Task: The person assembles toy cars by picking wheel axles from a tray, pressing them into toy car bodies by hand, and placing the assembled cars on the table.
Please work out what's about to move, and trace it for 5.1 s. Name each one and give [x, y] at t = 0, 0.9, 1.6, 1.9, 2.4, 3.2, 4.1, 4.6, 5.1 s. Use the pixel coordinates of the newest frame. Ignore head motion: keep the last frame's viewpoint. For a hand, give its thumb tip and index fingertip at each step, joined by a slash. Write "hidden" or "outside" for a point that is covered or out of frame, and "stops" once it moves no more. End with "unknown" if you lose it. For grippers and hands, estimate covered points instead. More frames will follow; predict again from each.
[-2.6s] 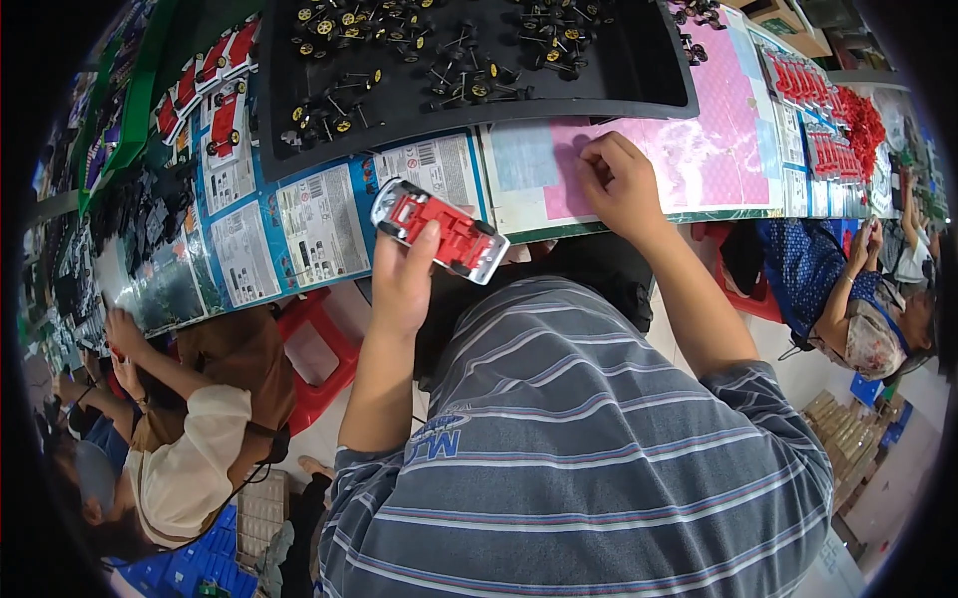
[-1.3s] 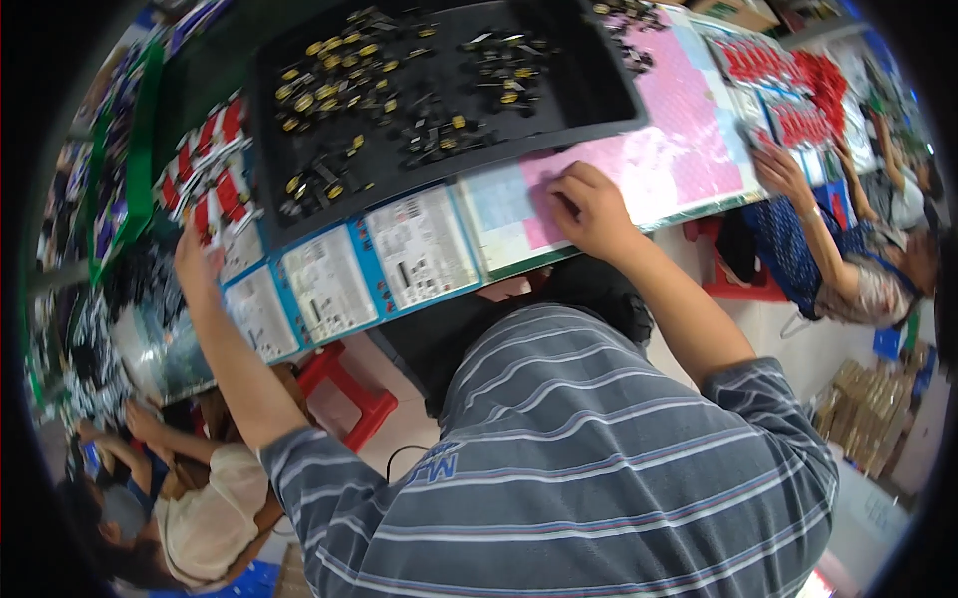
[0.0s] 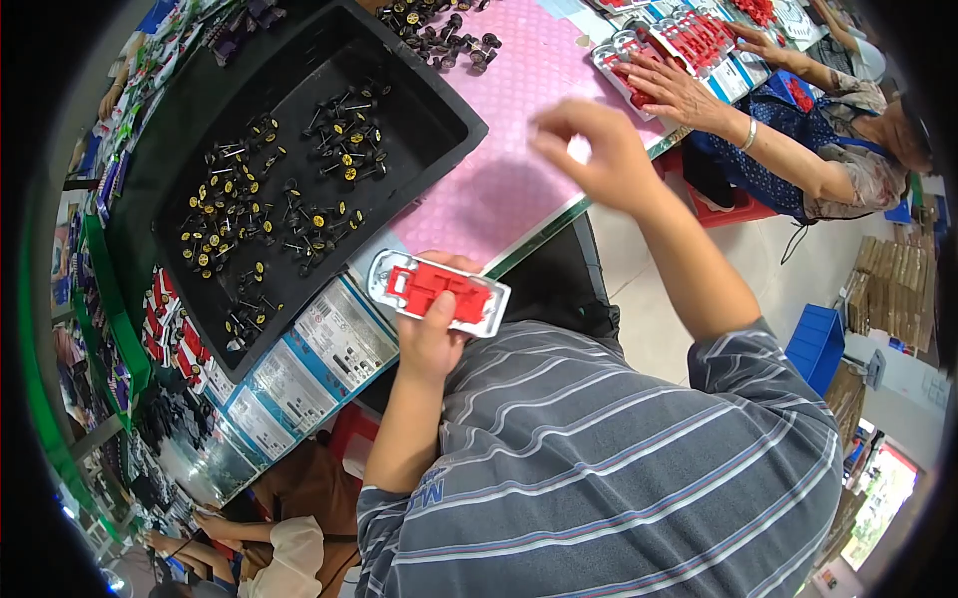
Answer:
red and white toy car: [439, 293] [399, 290] [386, 298] [386, 294] [380, 298] [382, 304] [374, 336] [247, 414] [191, 360]
black wheel axle: hidden [452, 276] [417, 290] [418, 289] [411, 290] [417, 294] [324, 370] [291, 399] [210, 360]
black wheel axle: hidden hidden hidden hidden [347, 149] [352, 249] [354, 319] [243, 394] [181, 342]
left hand: [444, 296]/[444, 255] [397, 291]/[397, 259] [389, 303]/[388, 271] [387, 299]/[388, 267] [378, 299]/[383, 267] [394, 306]/[392, 274] [400, 333]/[395, 309] [260, 396]/[251, 386] [188, 350]/[193, 346]
right hand: [536, 152]/[537, 132] [466, 301]/[451, 244] [386, 267]/[380, 224] [362, 164]/[362, 148] [354, 159]/[343, 138] [369, 283]/[354, 232] [376, 330]/[358, 288] [447, 227]/[440, 218] [453, 227]/[444, 218]

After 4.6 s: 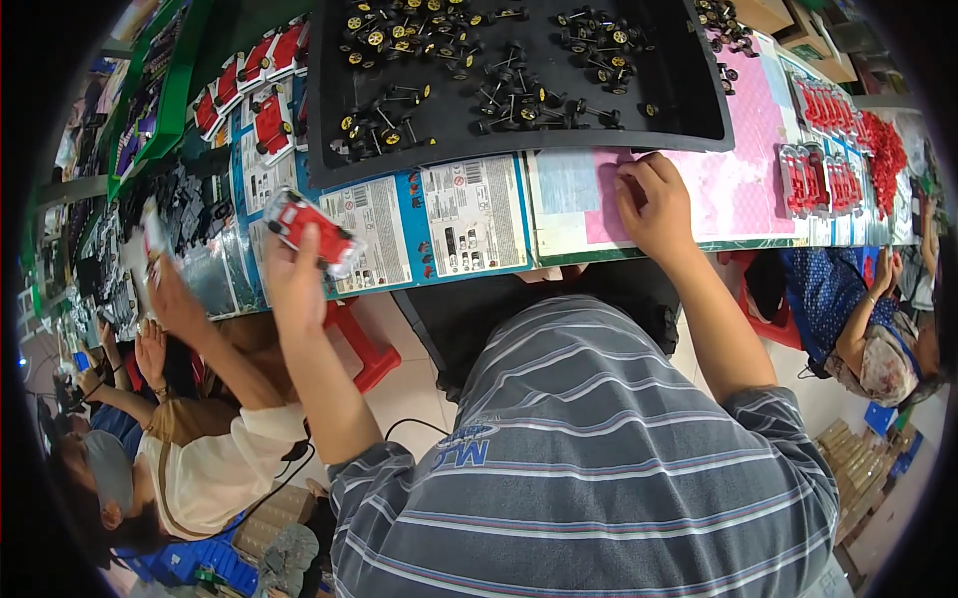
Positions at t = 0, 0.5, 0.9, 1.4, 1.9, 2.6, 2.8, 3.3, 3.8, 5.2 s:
red and white toy car: [311, 232] [244, 146] stops
red and white toy car: [793, 179] [793, 179] [793, 179] [793, 179] [793, 179] [793, 179] [793, 179] [793, 179] [791, 180] [555, 216]
black wheel axle: [340, 250] [252, 165] hidden hidden hidden hidden hidden hidden hidden hidden
black wheel axle: [286, 214] [234, 128] hidden hidden hidden hidden hidden hidden hidden hidden
black wheel axle: hidden hidden hidden [720, 79] [715, 88] [801, 202] [796, 203] [788, 201] [791, 198] [583, 228]
left hand: [307, 227]/[299, 211] [237, 140]/[242, 141] [258, 197]/[252, 198] [330, 213]/[319, 211] [334, 207]/[324, 207] [330, 209]/[318, 206] [331, 208]/[320, 205] [331, 211]/[324, 207] [336, 211]/[330, 207] [553, 216]/[563, 180]
right hand: [624, 185]/[626, 174] [631, 189]/[629, 177] [691, 155]/[694, 148] [717, 91]/[722, 79] [707, 98]/[724, 72] [794, 201]/[817, 199] [784, 202]/[809, 199] [779, 200]/[800, 201] [782, 193]/[803, 197] [675, 110]/[680, 90]

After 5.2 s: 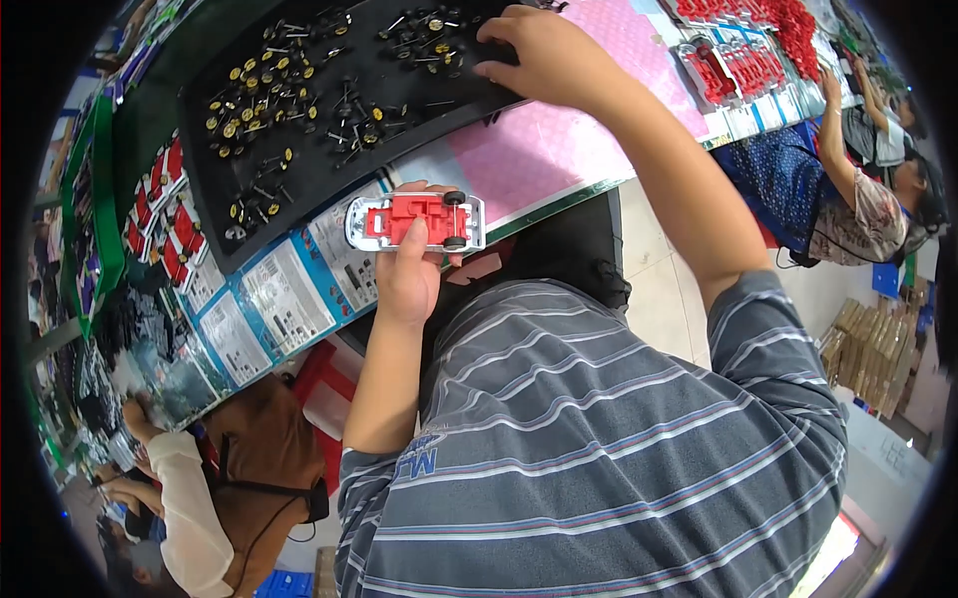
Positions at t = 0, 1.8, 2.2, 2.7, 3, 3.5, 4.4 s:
red and white toy car: [416, 221] [321, 268] [208, 304] [180, 283] [182, 280] [176, 285] [176, 285]
red and white toy car: [700, 73] [700, 73] [700, 73] [700, 73] [700, 73] [701, 72] [453, 192]
black wheel axle: [454, 220] [364, 265] [236, 307] [201, 289] [199, 290] hidden hidden
black wheel axle: [491, 57] [296, 265] [192, 296] [171, 271] [172, 268] hidden hidden
left hand: [413, 222]/[423, 183] [320, 271]/[312, 251] [198, 302]/[206, 299] [170, 280]/[178, 279] [169, 278]/[177, 278] [217, 314]/[191, 333] [454, 204]/[455, 170]
right hand: [503, 68]/[501, 47] [526, 129]/[531, 126] [511, 142]/[513, 132] [512, 139]/[514, 134] [515, 145]/[514, 134] [695, 116]/[711, 97] [589, 87]/[590, 78]

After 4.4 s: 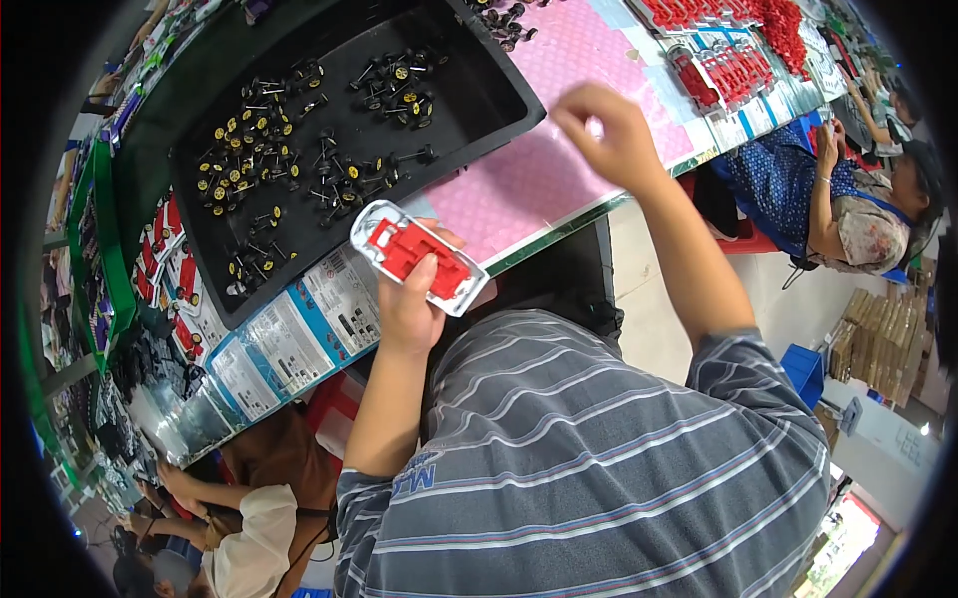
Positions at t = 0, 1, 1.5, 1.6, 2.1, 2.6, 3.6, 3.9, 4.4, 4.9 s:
black wheel axle: hidden [588, 66] [455, 260] [453, 262] [448, 264] [447, 260] [440, 264] [445, 262] hidden hidden
black wheel axle: hidden hidden hidden hidden hidden hidden [396, 109] [468, 120] [392, 256] [390, 260]
left hand: [428, 260]/[430, 223] [426, 269]/[426, 232] [435, 269]/[421, 229] [434, 271]/[424, 233] [427, 268]/[413, 230] [420, 265]/[414, 224] [410, 268]/[409, 227] [421, 268]/[418, 231] [445, 279]/[444, 260] [452, 281]/[459, 277]
right hand: [558, 123]/[559, 112] [576, 73]/[589, 68] [463, 297]/[468, 256] [462, 296]/[465, 254] [457, 295]/[456, 241] [561, 135]/[552, 123] [416, 119]/[416, 111] [453, 143]/[442, 92] [397, 288]/[392, 225] [406, 292]/[397, 226]

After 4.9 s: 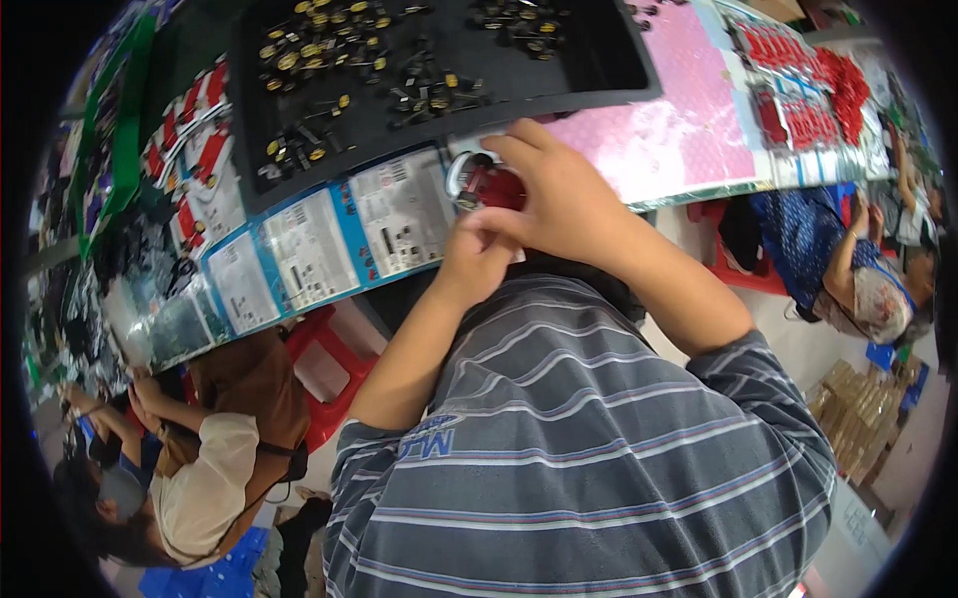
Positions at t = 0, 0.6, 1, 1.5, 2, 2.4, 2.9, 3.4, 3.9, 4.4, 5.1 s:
red and white toy car: [189, 221] [189, 221] [189, 221] [190, 218] [192, 215] [193, 212] [190, 179] stops
red and white toy car: [491, 188] [269, 244] [239, 232] [242, 235] [242, 235] [242, 235] [242, 235] [244, 237] [202, 254] [209, 267] [209, 267]
red and white toy car: [771, 118] [771, 118] [771, 118] [771, 118] [771, 118] [771, 118] [771, 118] [771, 118] [771, 118] [773, 120] [584, 209]
black wheel axle: hidden [290, 254] [243, 253] [245, 258] [245, 258] [245, 258] [245, 258] hidden hidden hidden hidden
black wheel axle: [473, 181] [243, 232] [234, 208] [233, 204] [233, 204] [233, 204] [233, 204] [238, 216] hidden hidden hidden
left hand: [519, 225]/[526, 223] [269, 248]/[268, 231] [229, 234]/[231, 233] [222, 161]/[190, 151] [242, 155]/[206, 165] [219, 225]/[181, 239] [204, 208]/[160, 224] [271, 239]/[227, 237] [231, 244]/[190, 244] [342, 219]/[324, 202] [590, 226]/[585, 176]
right hand: [481, 218]/[492, 148] [588, 157]/[586, 145] [588, 162]/[587, 149] [589, 161]/[589, 149] [591, 162]/[591, 151] [590, 160]/[590, 149] [592, 163]/[592, 150] [588, 162]/[589, 152] [593, 164]/[592, 150] [768, 139]/[794, 134] [710, 112]/[711, 105]

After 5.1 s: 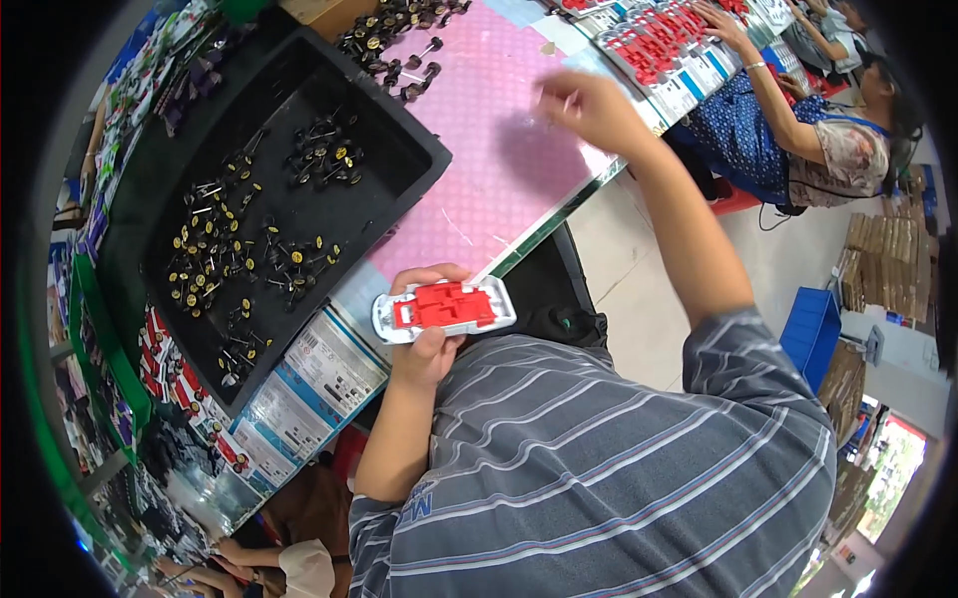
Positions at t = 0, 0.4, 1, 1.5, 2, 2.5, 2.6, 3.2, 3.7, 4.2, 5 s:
red and white toy car: [443, 308] [388, 320] [378, 316] [366, 349] [366, 342] [353, 342] [352, 347] [348, 352] [323, 395] [323, 385] [310, 409]
black wheel axle: hidden [549, 1] [461, 253] [413, 308] [415, 310] [409, 301] [409, 303] [417, 297] [396, 326] [393, 324] [365, 374]
black wheel axle: hidden hidden hidden hidden hidden hidden [343, 147] [332, 143] [364, 126] [327, 297] [311, 385]
left hand: [435, 339]/[434, 273] [388, 335]/[378, 290] [386, 332]/[377, 281] [395, 335]/[378, 291] [407, 333]/[382, 288] [392, 333]/[371, 287] [392, 335]/[373, 291] [405, 324]/[384, 285] [392, 346]/[374, 316] [384, 350]/[365, 313] [331, 395]/[318, 359]
right hand: [542, 106]/[544, 96] [564, 10]/[562, 8] [476, 280]/[483, 266] [433, 326]/[427, 308] [436, 328]/[422, 314] [352, 160]/[343, 136] [358, 166]/[345, 143] [350, 146]/[345, 123] [360, 123]/[373, 115] [347, 321]/[348, 291] [400, 312]/[404, 299]

